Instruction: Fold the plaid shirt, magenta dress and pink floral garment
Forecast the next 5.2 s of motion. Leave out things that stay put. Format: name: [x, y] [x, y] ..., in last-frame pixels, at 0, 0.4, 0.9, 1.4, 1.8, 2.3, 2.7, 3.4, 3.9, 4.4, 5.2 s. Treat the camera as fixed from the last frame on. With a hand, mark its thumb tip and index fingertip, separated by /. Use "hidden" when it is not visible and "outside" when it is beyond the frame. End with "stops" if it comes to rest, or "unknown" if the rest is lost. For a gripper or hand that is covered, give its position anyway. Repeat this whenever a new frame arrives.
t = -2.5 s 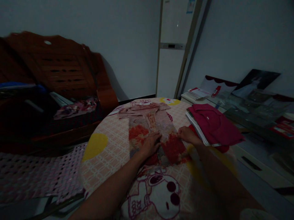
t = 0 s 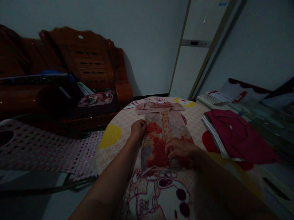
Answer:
pink floral garment: [164, 131] [165, 132] [165, 130] [166, 129] [166, 130] [166, 130] [167, 121] [164, 120] [167, 139] [166, 143] [167, 145]
left hand: [144, 125]/[145, 123] [146, 127]/[146, 123] [147, 124]/[149, 121] [162, 133]/[161, 125] [158, 131]/[159, 129] [163, 171]/[167, 163] [154, 121]/[159, 119] [155, 140]/[158, 141] [159, 165]/[160, 165] [141, 113]/[140, 110] [139, 112]/[139, 113]
right hand: [170, 157]/[168, 156] [169, 161]/[166, 163] [171, 166]/[169, 167] [169, 156]/[173, 156] [177, 159]/[179, 158] [185, 166]/[178, 161] [183, 123]/[177, 118] [176, 142]/[178, 145] [185, 170]/[182, 170] [189, 119]/[186, 121] [193, 119]/[193, 118]

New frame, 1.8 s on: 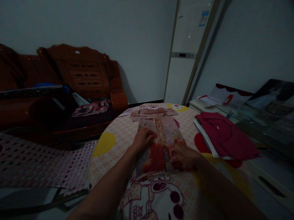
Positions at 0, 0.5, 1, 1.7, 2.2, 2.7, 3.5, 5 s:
pink floral garment: [159, 134] [159, 134] [160, 126] [157, 125] [160, 143] [161, 148] stops
left hand: [152, 136]/[154, 134] [157, 175]/[162, 167] [148, 126]/[153, 124] [150, 145]/[152, 146] [153, 169]/[154, 169] [135, 120]/[134, 117] [134, 119]/[134, 119] [142, 118]/[144, 116]
right hand: [171, 162]/[173, 161] [179, 169]/[172, 164] [175, 126]/[169, 122] [170, 146]/[172, 148] [179, 173]/[176, 173] [181, 122]/[180, 125] [186, 122]/[185, 121] [164, 126]/[160, 126]

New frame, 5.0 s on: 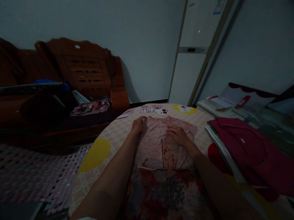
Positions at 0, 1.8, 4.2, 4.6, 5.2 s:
right hand: [169, 132]/[165, 132] [170, 132]/[167, 127] [179, 119]/[177, 119] [181, 118]/[179, 116] [171, 127]/[170, 122]

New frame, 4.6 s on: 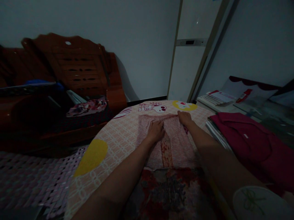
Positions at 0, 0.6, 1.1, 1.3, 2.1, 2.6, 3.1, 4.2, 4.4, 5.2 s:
pink floral garment: [166, 159] [167, 158] [167, 158] [166, 158] [167, 164] [167, 163] [164, 150] [162, 141] stops
left hand: [164, 129]/[165, 123] [164, 129]/[160, 122] [154, 122]/[156, 121] [150, 131]/[151, 131] [155, 180]/[154, 173] [158, 182]/[157, 177] [150, 129]/[153, 128] [150, 116]/[151, 115] [156, 121]/[159, 119] [149, 122]/[149, 116]
right hand: [180, 114]/[179, 113] [171, 124]/[169, 120] [183, 137]/[178, 131] [182, 142]/[177, 141] [188, 177]/[188, 171] [192, 178]/[191, 179] [181, 129]/[177, 127] [173, 116]/[171, 116] [167, 121]/[165, 120] [176, 121]/[174, 117]

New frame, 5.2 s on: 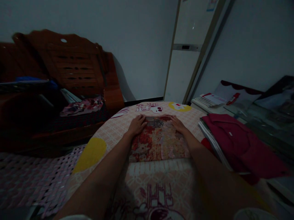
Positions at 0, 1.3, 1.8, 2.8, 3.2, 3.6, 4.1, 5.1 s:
left hand: [146, 123]/[146, 117] [138, 144]/[135, 144] [137, 158]/[139, 139] [150, 152]/[152, 139] [148, 149]/[149, 136] [141, 123]/[139, 119] [140, 118]/[136, 117] [137, 147]/[144, 136]
right hand: [171, 121]/[170, 118] [185, 142]/[184, 143] [187, 153]/[182, 143] [172, 151]/[170, 141] [172, 151]/[170, 141] [175, 144]/[172, 137] [173, 119]/[172, 117] [185, 146]/[178, 140]

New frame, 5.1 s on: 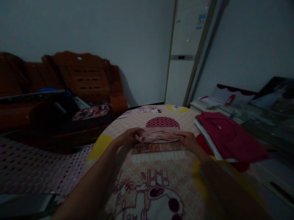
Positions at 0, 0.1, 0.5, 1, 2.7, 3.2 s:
left hand: [139, 141]/[144, 132] [140, 142]/[144, 137] [140, 148]/[140, 148] [151, 140]/[154, 139] [158, 143]/[163, 143] [153, 140]/[155, 131]
right hand: [181, 140]/[174, 135] [181, 140]/[175, 136] [184, 143]/[180, 144] [172, 141]/[167, 140] [175, 134]/[170, 130] [167, 143]/[163, 134]

